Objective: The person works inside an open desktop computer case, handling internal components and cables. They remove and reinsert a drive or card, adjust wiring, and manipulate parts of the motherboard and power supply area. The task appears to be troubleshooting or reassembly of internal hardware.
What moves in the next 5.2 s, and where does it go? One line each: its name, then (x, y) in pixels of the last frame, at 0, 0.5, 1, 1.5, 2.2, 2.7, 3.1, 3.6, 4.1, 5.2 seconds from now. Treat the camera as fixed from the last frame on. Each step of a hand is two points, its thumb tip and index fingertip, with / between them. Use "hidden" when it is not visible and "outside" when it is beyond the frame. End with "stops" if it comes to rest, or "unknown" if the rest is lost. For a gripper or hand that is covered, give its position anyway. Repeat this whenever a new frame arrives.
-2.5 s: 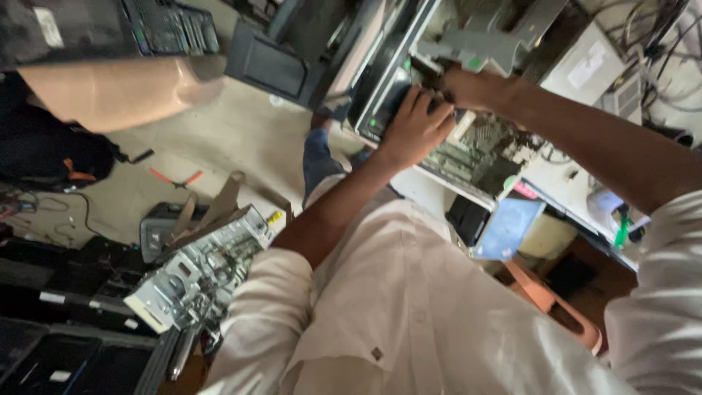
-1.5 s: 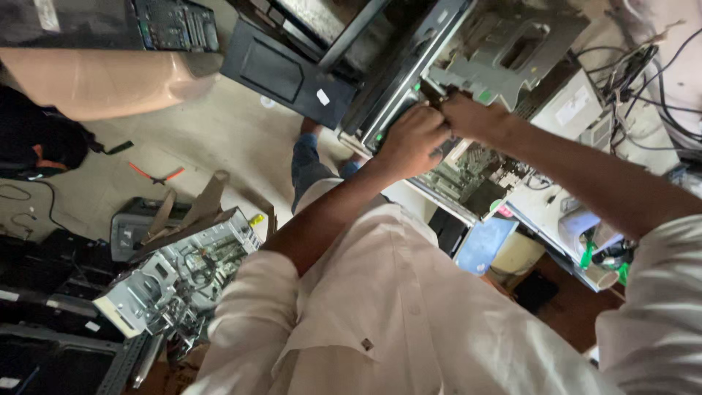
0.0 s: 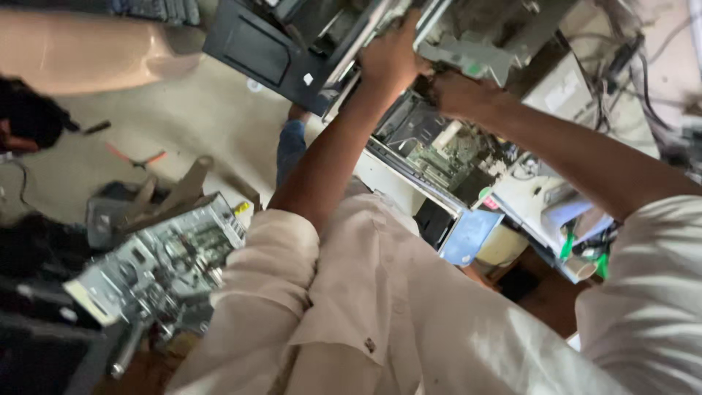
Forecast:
left hand: (421, 69)/(409, 17) (417, 81)/(397, 27) (418, 85)/(399, 39) (416, 78)/(398, 38) (418, 86)/(398, 56) (414, 87)/(394, 24) (419, 72)/(400, 23) (407, 80)/(387, 39) (410, 77)/(398, 45) (374, 67)/(388, 29)
right hand: (428, 113)/(427, 107) (432, 109)/(434, 110) (413, 78)/(449, 52) (407, 94)/(419, 101) (407, 96)/(419, 83) (409, 99)/(418, 89) (409, 105)/(415, 97) (411, 104)/(413, 95) (447, 114)/(453, 101) (446, 145)/(448, 145)

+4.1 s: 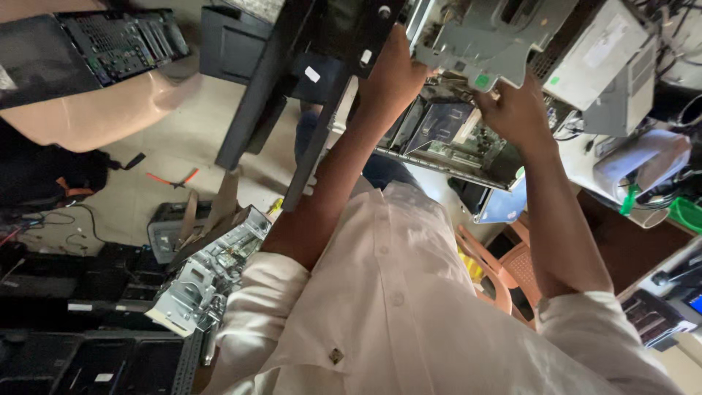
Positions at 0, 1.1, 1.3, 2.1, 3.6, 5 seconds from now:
left hand: (428, 60)/(410, 30) (389, 59)/(396, 17) (400, 53)/(394, 17) (408, 82)/(377, 30) (418, 73)/(398, 21) (407, 91)/(389, 59)
right hand: (477, 92)/(481, 75) (481, 124)/(483, 124) (489, 137)/(491, 110) (460, 112)/(466, 97) (445, 81)/(443, 71) unknown

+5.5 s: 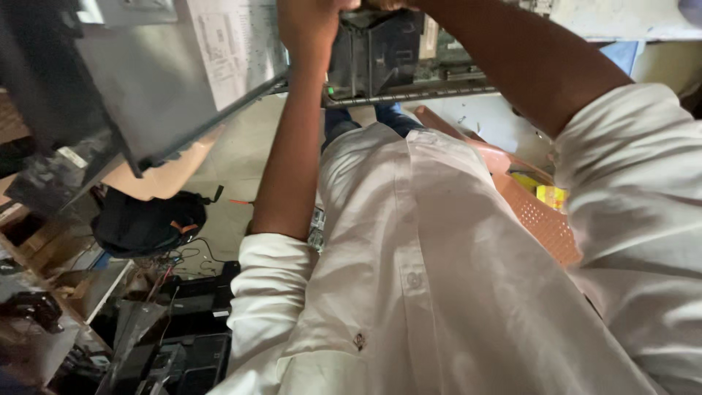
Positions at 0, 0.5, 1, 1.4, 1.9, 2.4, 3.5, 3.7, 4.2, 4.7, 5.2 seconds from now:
open desktop computer case: (422, 38) (422, 38) (422, 38) (422, 38) (422, 38) (422, 38) outside outside stops
bundle of colored power wires: outside outside outside outside outside outside outside outside outside (491, 6) (531, 1)
left hand: outside/(339, 3) outside outside (362, 7)/outside (351, 3)/outside (354, 7)/outside (354, 12)/outside (374, 41)/(346, 13) (501, 47)/(513, 30) (492, 72)/(501, 31) (485, 88)/(489, 28)

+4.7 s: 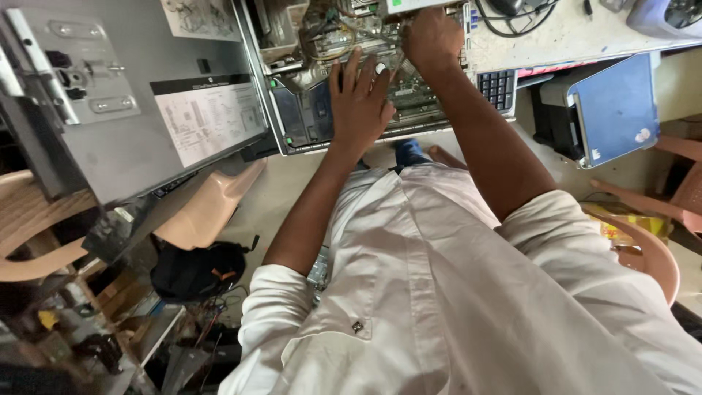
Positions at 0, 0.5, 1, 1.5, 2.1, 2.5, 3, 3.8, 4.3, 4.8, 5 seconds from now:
silver power supply with white label and green sticker: (422, 4) (422, 4) (422, 4) (422, 4) (422, 4) (422, 4) (422, 4) (422, 4) outside outside outside
bundle of colored power wires: (408, 53) (429, 46) (416, 46) (414, 45) (420, 38) (439, 20) (445, 31) (420, 31) (415, 36) stops
left hand: (392, 108)/(384, 75) (391, 121)/(377, 74) (394, 126)/(397, 81) (400, 124)/(414, 111) (403, 113)/(396, 100) (402, 104)/(397, 105) (403, 108)/(398, 109) (399, 116)/(397, 115) (400, 115)/(400, 114) stops
right hand: (409, 37)/(424, 31) (436, 35)/(437, 27) (423, 35)/(435, 20) (422, 29)/(422, 25) (432, 25)/(434, 16) (431, 17)/(434, 13) (452, 61)/(453, 43) (427, 8)/(431, 12) outside/(420, 6) outside/(418, 9) outside/(418, 4)

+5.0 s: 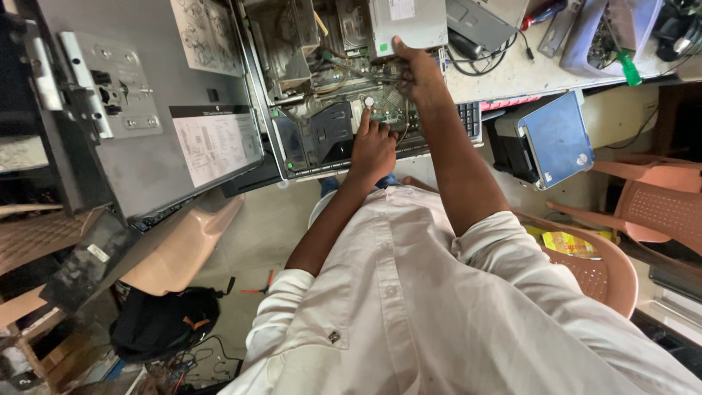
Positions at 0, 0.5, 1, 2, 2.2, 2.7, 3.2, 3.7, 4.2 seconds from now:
open desktop computer case: (351, 71) (351, 71) (351, 71) (360, 67) (365, 73) (360, 69) (371, 61) (383, 56) (375, 56)
silver power supply with white label and green sticker: (408, 22) (410, 12) (409, 3) (419, 3) (419, 11) (408, 10) (410, 3) (417, 1) (417, 8)
gray power supply with vent slots: (483, 20) (483, 20) (483, 20) (483, 20) (483, 20) outside outside outside outside
black wired mouse: (463, 44) (463, 44) (463, 44) (463, 44) (463, 44) (463, 44) (463, 44) (477, 12) (507, 18)
bundle of colored power wires: (399, 77) (431, 65) stops
left hand: (391, 141)/(389, 138) (394, 149)/(388, 138) (402, 43)/(362, 18) (407, 27)/(368, 11) (404, 19)/(382, 17) (388, 13)/(373, 18) (387, 8)/(375, 11) (392, 20)/(374, 4) (396, 15)/(392, 14)
right hand: (394, 37)/(397, 52) (426, 63)/(428, 70) (418, 119)/(418, 103) (430, 99)/(443, 71) (436, 101)/(447, 75) (484, 24)/outside (499, 5)/outside (459, 18)/(465, 0) (436, 84)/(456, 61)

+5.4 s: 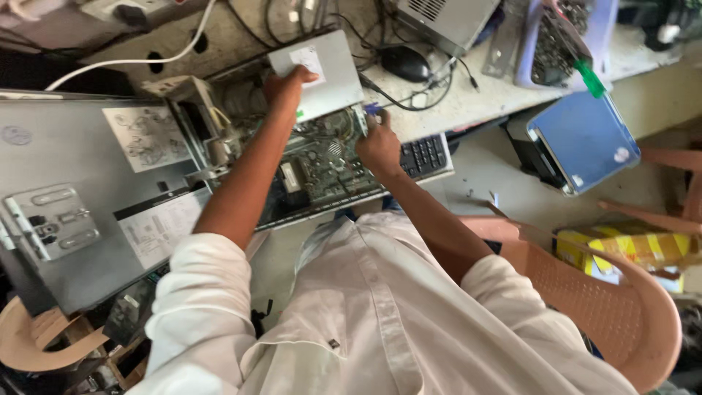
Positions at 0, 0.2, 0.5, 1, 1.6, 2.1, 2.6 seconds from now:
open desktop computer case: (285, 132) (288, 135) (286, 137) (281, 134) (290, 134) (282, 147) (282, 147)
silver power supply with white label and green sticker: (316, 77) (317, 78) (319, 87) (313, 81) (325, 75) (333, 49) (333, 49)
left hand: (309, 80)/(303, 80) (302, 70)/(296, 75) (292, 67)/(289, 87) (305, 83)/(304, 81) (318, 80)/(298, 70) (314, 145)/(282, 123) (296, 154)/(273, 133)
right hand: (367, 140)/(366, 121) (367, 138)/(365, 121) (368, 141)/(367, 121) (367, 138)/(365, 118) (370, 137)/(372, 120) (318, 126)/(301, 99) (319, 113)/(311, 99)

